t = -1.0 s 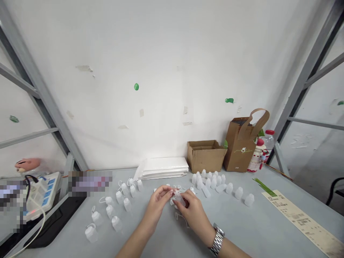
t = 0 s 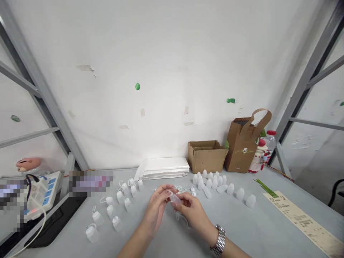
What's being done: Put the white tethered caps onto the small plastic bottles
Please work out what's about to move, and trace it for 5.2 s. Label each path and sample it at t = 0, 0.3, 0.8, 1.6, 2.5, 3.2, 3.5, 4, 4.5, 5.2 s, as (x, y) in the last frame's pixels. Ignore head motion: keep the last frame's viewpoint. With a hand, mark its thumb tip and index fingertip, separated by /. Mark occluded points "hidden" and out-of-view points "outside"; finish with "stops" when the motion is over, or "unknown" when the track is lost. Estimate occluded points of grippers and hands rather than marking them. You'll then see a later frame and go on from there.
small translucent plastic bottle: (176, 199) (176, 199) (176, 198) (176, 204) (176, 201) (174, 201) (174, 201) (175, 198) (187, 182) (180, 186)
left hand: (171, 192)/(173, 187) (169, 194)/(174, 190) (171, 193)/(174, 188) (174, 192)/(180, 193) (173, 190)/(180, 189) (172, 190)/(176, 190) (171, 189)/(176, 190) (167, 186)/(178, 187) (180, 204)/(176, 195) (172, 203)/(176, 202)
right hand: (172, 202)/(172, 201) (173, 200)/(174, 202) (173, 200)/(174, 204) (177, 200)/(176, 213) (179, 200)/(173, 207) (178, 196)/(172, 207) (176, 201)/(175, 211) (180, 195)/(174, 208) (192, 182)/(185, 190) (183, 190)/(182, 191)

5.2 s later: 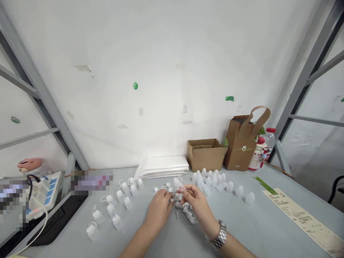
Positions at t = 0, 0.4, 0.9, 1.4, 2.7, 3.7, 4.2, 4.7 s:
small translucent plastic bottle: (178, 184) (179, 184) (175, 194) (174, 198) (177, 187) (173, 199) (175, 200) (173, 204)
white tethered cap: (171, 196) (168, 195) (167, 187) (169, 189) (170, 192) (169, 188) (172, 190) (166, 197)
left hand: (171, 201)/(175, 200) (166, 199)/(173, 192) (166, 185)/(168, 182) (170, 188)/(170, 188) (171, 192)/(171, 196) (171, 189)/(175, 187) (171, 189)/(176, 188) (164, 182)/(171, 177)
right hand: (182, 188)/(181, 190) (183, 187)/(181, 185) (174, 199)/(176, 197) (175, 206)/(175, 200) (181, 189)/(181, 198) (176, 195)/(173, 208) (178, 195)/(176, 206) (175, 196)/(172, 210)

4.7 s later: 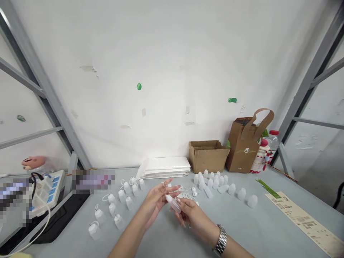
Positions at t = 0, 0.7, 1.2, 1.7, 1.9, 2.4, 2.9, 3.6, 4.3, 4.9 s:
small translucent plastic bottle: (175, 205) (176, 202) (177, 201) (177, 201) (177, 200) (172, 210) (167, 169) (141, 193) stops
white tethered cap: (168, 198) (170, 194) (170, 194) (171, 195) (172, 195) (169, 200) (170, 164) (140, 189) stops
left hand: (166, 182)/(173, 178) (166, 183)/(175, 187) (165, 183)/(174, 187) (168, 184)/(177, 190) (171, 185)/(178, 191) (168, 182)/(178, 189) (186, 212)/(191, 208) (188, 226)/(190, 229) (173, 198)/(178, 192) (166, 191)/(170, 185)
right hand: (177, 197)/(174, 212) (179, 196)/(175, 208) (179, 195)/(177, 208) (179, 196)/(180, 209) (179, 194)/(180, 206) (171, 205)/(170, 214) (165, 170)/(169, 173) (152, 190)/(153, 183) (203, 181)/(206, 183) (200, 184)/(201, 183)

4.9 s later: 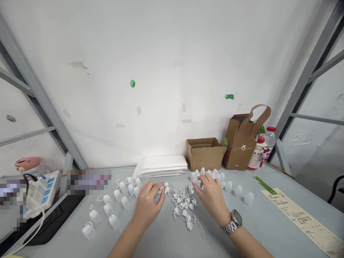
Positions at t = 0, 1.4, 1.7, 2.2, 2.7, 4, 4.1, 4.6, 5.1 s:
small translucent plastic bottle: (198, 183) (174, 214) (174, 214) (176, 206) (178, 194) (177, 195) (178, 196) (180, 198) (178, 199)
white tethered cap: (167, 190) (167, 190) (165, 191) (167, 189) (171, 191) (176, 188) (175, 190) (175, 191) (174, 193)
left hand: (162, 189)/(166, 184) (158, 186)/(164, 178) (164, 193)/(169, 186) (166, 190)/(169, 191) (172, 190)/(173, 187) (174, 196)/(179, 185) (173, 194)/(179, 186) (174, 192)/(180, 188) (175, 192)/(180, 187)
right hand: (196, 182)/(197, 181) (177, 219)/(175, 215) (177, 219)/(174, 215) (179, 209)/(176, 205) (179, 198)/(177, 192) (176, 198)/(174, 204) (175, 200)/(174, 201) (178, 200)/(181, 204) (175, 202)/(178, 206)

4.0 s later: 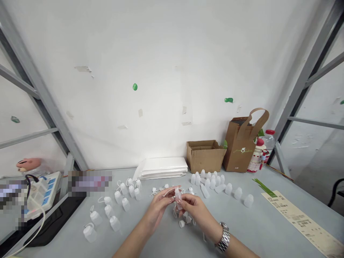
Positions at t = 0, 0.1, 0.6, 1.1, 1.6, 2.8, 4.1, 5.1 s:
left hand: (174, 198)/(180, 187) (174, 196)/(180, 188) (175, 193)/(181, 190) (176, 193)/(181, 189) (173, 195)/(180, 188) (175, 199)/(182, 195) (173, 191)/(178, 188) (171, 189)/(181, 192)

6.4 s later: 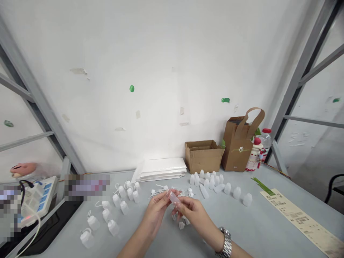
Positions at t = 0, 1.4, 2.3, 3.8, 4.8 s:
small translucent plastic bottle: (175, 200) (174, 207) (175, 199) (181, 195) (177, 203)
white tethered cap: (170, 193) (171, 198) (171, 193) (176, 188) (171, 195)
left hand: (172, 192)/(177, 193) (170, 192)/(178, 195) (170, 189)/(176, 191) (167, 188)/(168, 185) (172, 193)/(173, 192)
right hand: (175, 202)/(172, 210) (178, 204)/(173, 216) (178, 198)/(176, 208) (177, 198)/(182, 197) (174, 207)/(176, 210)

